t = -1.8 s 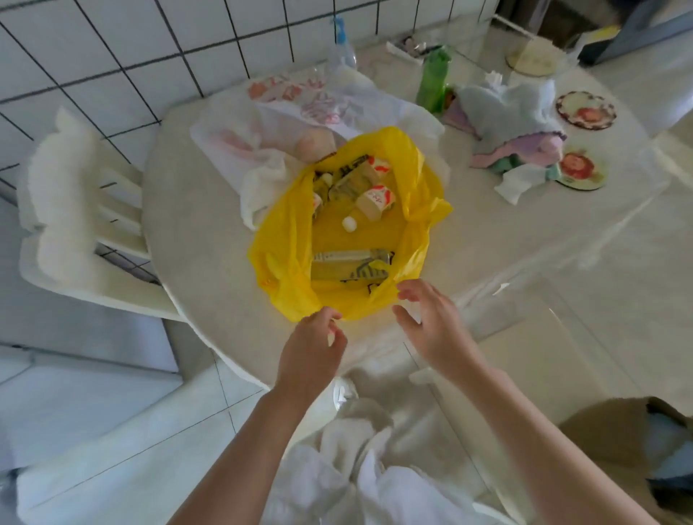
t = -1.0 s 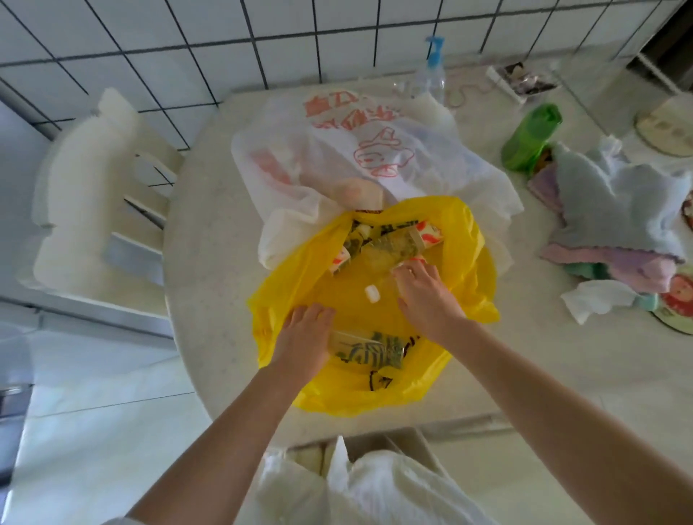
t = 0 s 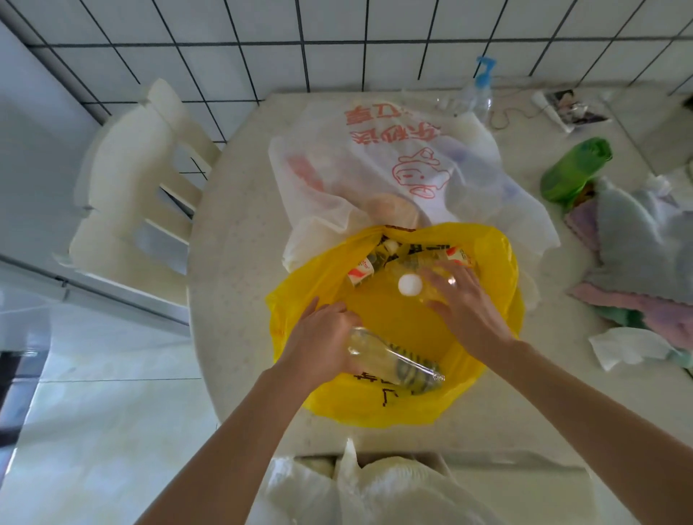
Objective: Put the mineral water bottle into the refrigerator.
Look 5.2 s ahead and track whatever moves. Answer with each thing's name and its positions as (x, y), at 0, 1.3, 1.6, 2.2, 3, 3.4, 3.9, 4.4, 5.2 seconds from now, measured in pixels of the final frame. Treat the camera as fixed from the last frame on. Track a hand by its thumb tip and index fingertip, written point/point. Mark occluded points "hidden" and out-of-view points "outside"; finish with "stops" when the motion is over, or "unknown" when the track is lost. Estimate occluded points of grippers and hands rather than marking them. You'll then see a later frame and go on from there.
smooth clear water bottle with wide blue cap: (381, 359) (379, 333) (372, 319) (321, 345) outside outside outside outside outside
white-capped water bottle with red and white label: (440, 283) (430, 316) (430, 312) (407, 363) outside outside outside outside outside
left hand: (365, 367)/(363, 320) (392, 354)/(382, 315) (392, 346)/(373, 306) (345, 377)/(323, 336) outside outside outside outside outside
right hand: (429, 304)/(421, 270) (403, 339)/(434, 300) (402, 334)/(433, 301) (375, 384)/(412, 340) outside outside outside outside outside

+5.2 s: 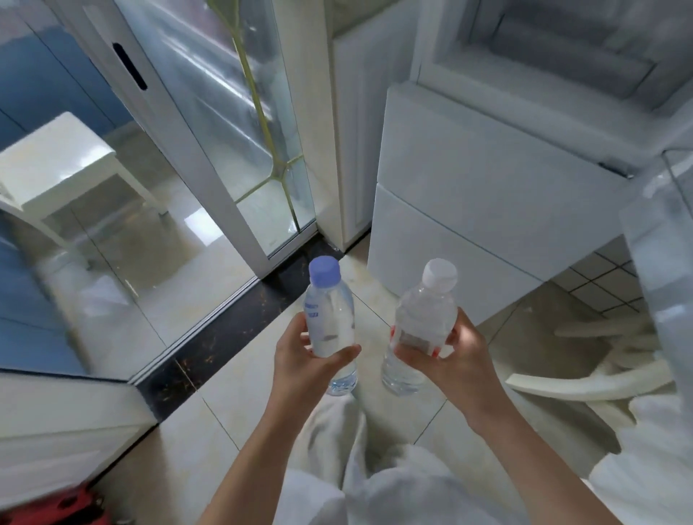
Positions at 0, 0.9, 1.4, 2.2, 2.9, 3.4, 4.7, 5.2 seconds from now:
smooth clear water bottle with wide blue cap: (331, 327) (449, 22) outside outside outside stops
white-capped water bottle with red and white label: (420, 328) (511, 66) outside outside outside outside outside outside
left hand: (357, 350)/(334, 317) (463, 54)/(451, 15) outside outside outside outside outside (537, 77)/(558, 68)
right hand: (396, 353)/(421, 312) (477, 67)/(512, 41) outside outside outside outside outside (556, 102)/(586, 90)

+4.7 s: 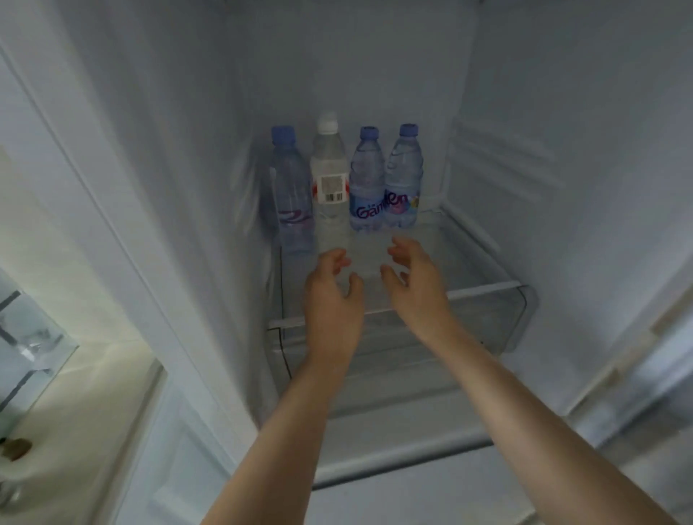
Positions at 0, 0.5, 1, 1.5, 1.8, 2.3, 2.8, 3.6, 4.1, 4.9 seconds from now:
left hand: (350, 278)/(345, 252) (473, 499)/(489, 483) outside unknown
right hand: (384, 267)/(392, 240) outside/(544, 497) outside unknown

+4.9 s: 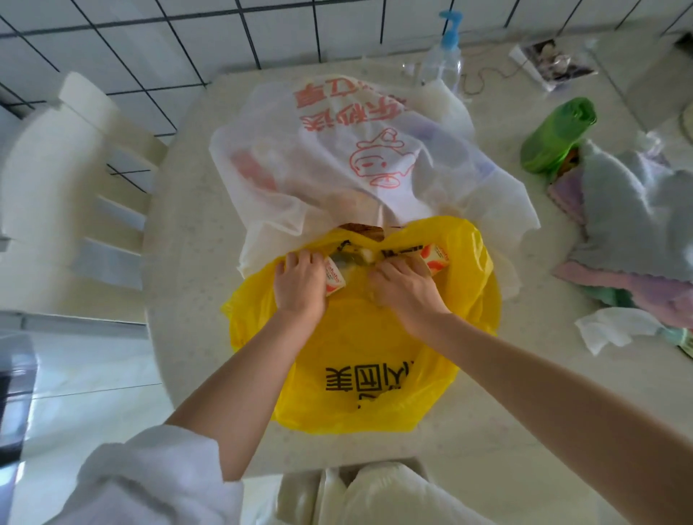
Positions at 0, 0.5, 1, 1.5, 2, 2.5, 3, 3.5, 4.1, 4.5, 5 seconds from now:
white-capped water bottle with red and white label: (328, 277) (341, 317) (341, 317) (340, 322) (317, 339) (225, 428) outside outside outside outside outside
white-capped water bottle with red and white label: (417, 263) (418, 314) (411, 312) (408, 315) (382, 338) (346, 431) outside outside outside outside outside
left hand: (321, 292)/(313, 260) (341, 334)/(327, 297) (348, 338)/(328, 298) (343, 351)/(333, 310) (341, 363)/(313, 316) (271, 465)/(212, 401) outside outside outside outside outside
right hand: (389, 301)/(374, 277) (408, 393)/(383, 369) (388, 310)/(431, 282) (391, 316)/(440, 285) (356, 350)/(401, 318) (295, 489)/(370, 429) outside outside outside outside outside

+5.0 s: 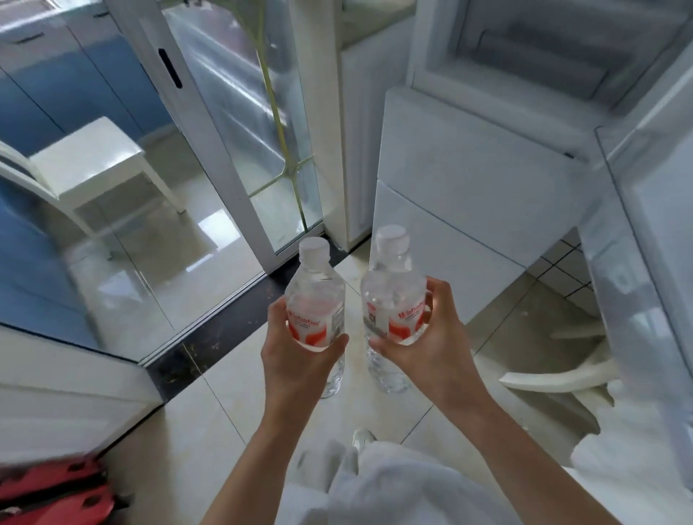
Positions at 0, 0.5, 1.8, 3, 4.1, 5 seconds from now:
white-capped water bottle with red and white label: (316, 317) (335, 146) outside outside outside outside
white-capped water bottle with red and white label: (393, 311) (387, 136) outside outside outside outside
left hand: (352, 341)/(304, 294) (360, 204)/(337, 161) outside outside outside (528, 2)/outside
right hand: (363, 341)/(407, 283) (371, 195)/(421, 159) outside outside outside (557, 10)/outside

